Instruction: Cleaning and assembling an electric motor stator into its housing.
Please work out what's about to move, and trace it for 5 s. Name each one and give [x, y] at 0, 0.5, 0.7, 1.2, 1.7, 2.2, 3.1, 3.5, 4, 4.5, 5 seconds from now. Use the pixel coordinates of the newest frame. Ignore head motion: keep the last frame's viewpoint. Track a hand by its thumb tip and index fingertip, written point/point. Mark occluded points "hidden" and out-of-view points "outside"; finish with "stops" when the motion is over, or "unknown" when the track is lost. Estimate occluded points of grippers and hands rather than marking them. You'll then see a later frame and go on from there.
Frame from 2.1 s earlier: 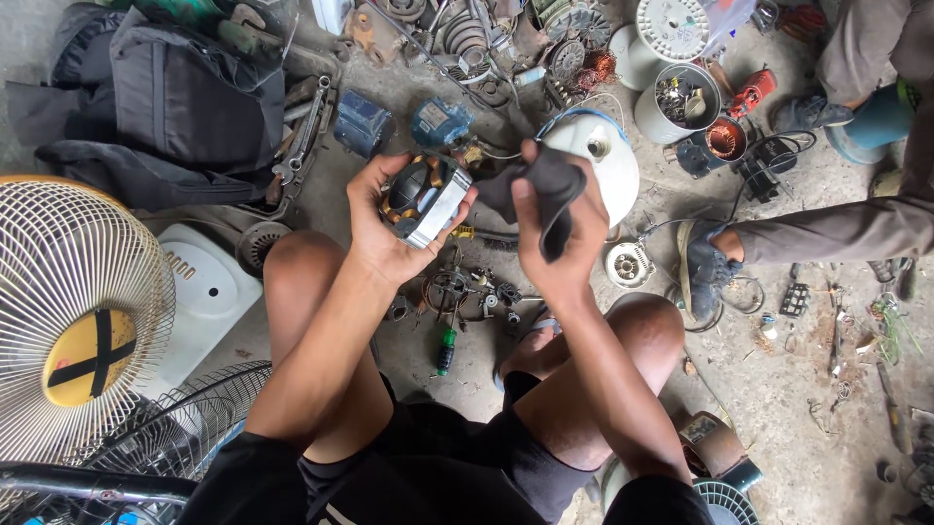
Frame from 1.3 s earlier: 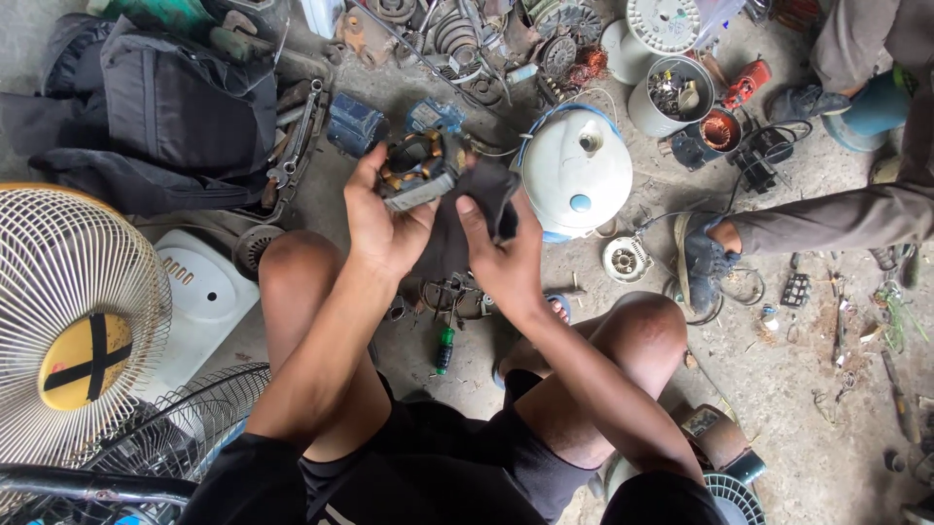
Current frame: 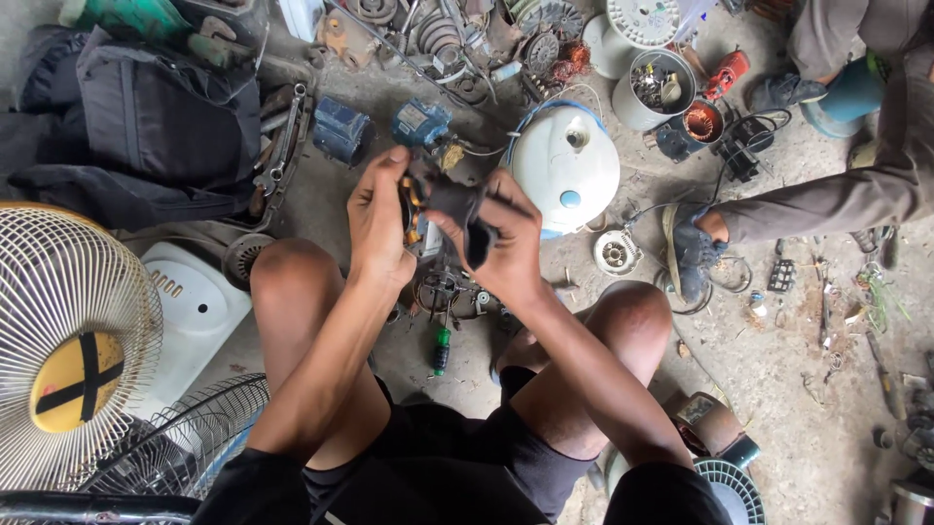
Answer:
metal motor stator with copper windings: [414, 210] [424, 214] [422, 215] [428, 217] [412, 203] [393, 198] [403, 205] [424, 212] [413, 203] [438, 217] [397, 192]
dark gray cloth: [463, 214] [457, 208] [455, 206] [458, 202] [441, 214] [431, 214] [434, 201] [462, 195] [452, 197] [482, 192] [460, 229]
left hand: [402, 149]/[410, 157] [406, 156]/[423, 185] [413, 156]/[424, 182] [415, 154]/[429, 185] [397, 152]/[421, 174] [389, 139]/[428, 161] [390, 149]/[416, 161] [418, 162]/[434, 180] [420, 152]/[437, 174] [436, 164]/[449, 183] [401, 148]/[423, 163]
right hand: [437, 209]/[438, 196] [426, 193]/[439, 199] [427, 195]/[430, 189] [439, 183]/[440, 175] [420, 214]/[430, 207] [410, 227]/[420, 207] [402, 212]/[406, 181] [438, 169]/[435, 159] [411, 230]/[424, 180] [459, 169]/[463, 158] [442, 228]/[442, 211]

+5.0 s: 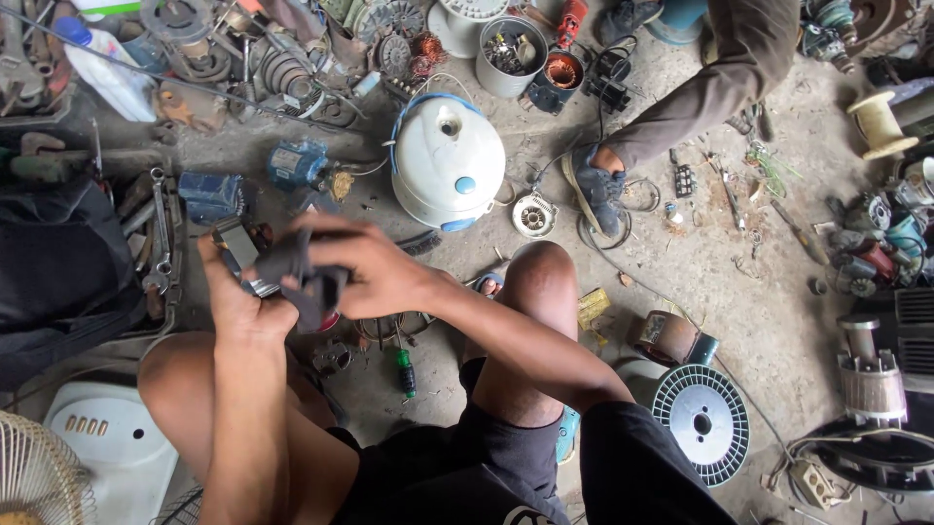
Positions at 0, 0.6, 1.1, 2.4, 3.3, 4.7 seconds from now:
metal motor stator with copper windings: [245, 258] [288, 262] [256, 270] [289, 266] [280, 263] [239, 242]
dark gray cloth: [304, 276] [311, 240] [282, 257] [314, 245] [324, 243] [307, 258]
left hand: [230, 215]/[262, 220] [248, 213]/[282, 225] [224, 216]/[243, 236] [248, 212]/[282, 231] [255, 224]/[278, 240] [178, 223]/[194, 211]
right hand: [285, 282]/[275, 267] [280, 232]/[295, 232] [258, 279]/[246, 242] [260, 198]/[269, 230] [286, 196]/[293, 201] [276, 268]/[269, 257]

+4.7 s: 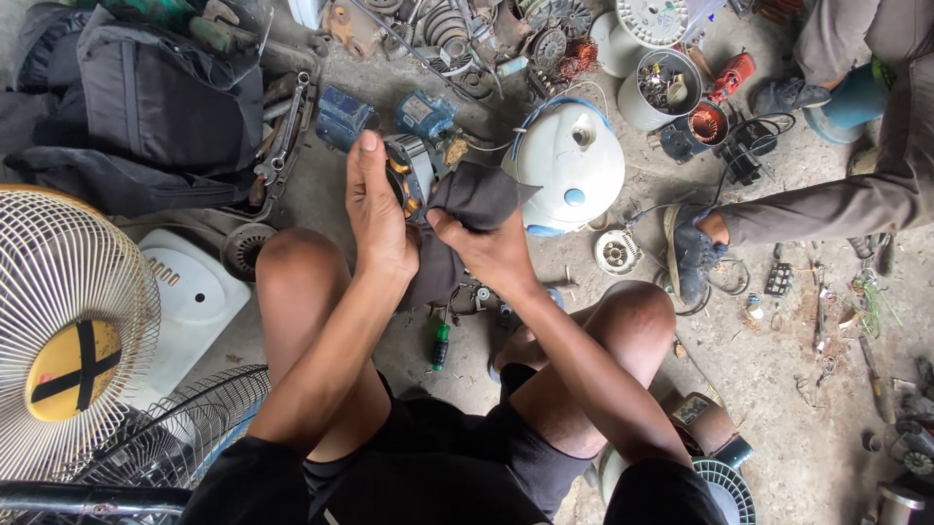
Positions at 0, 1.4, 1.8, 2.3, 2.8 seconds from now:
left hand: [374, 137]/[383, 131] [343, 128]/[376, 132] [352, 129]/[378, 133] [359, 136]/[385, 135] [360, 135]/[399, 130]
right hand: [433, 212]/[433, 200] [452, 195]/[458, 187] [424, 206]/[427, 208] [449, 198]/[452, 202] [443, 200]/[446, 193]

